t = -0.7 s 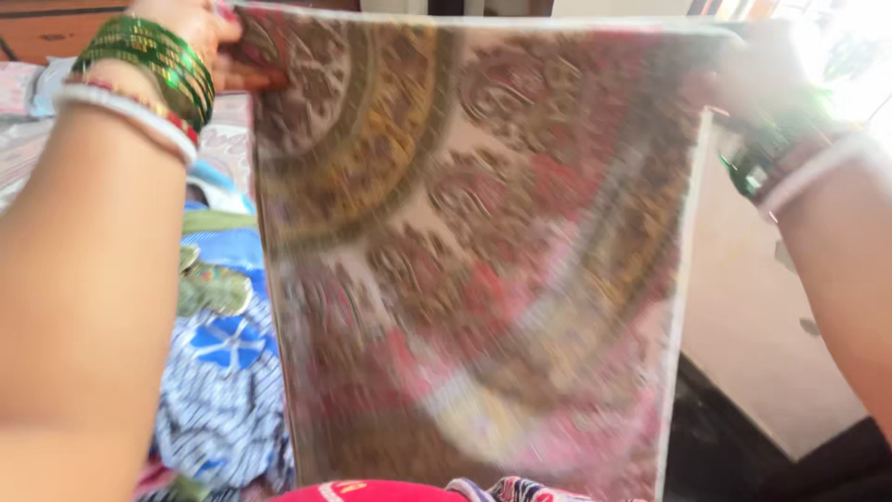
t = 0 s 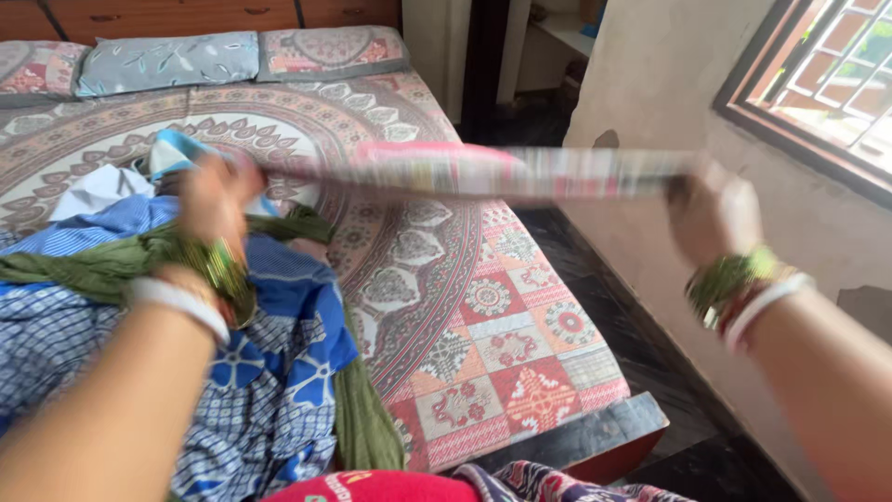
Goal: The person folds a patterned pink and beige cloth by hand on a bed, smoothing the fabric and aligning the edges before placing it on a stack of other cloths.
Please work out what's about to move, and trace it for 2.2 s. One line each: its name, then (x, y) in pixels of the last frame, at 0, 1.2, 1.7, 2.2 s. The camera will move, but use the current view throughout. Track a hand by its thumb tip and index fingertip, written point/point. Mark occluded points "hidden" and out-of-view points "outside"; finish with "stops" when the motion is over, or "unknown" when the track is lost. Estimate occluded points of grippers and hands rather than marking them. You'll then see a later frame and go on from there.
pink and beige paisley cloth: (467, 173) (476, 371) (462, 302) (474, 311)
left hand: (274, 190)/(279, 192) (324, 420)/(330, 421) (325, 237)/(324, 239) (343, 244)/(343, 251)
right hand: (675, 179)/(680, 178) (691, 413)/(698, 407) (592, 226)/(595, 215) (561, 217)/(561, 219)

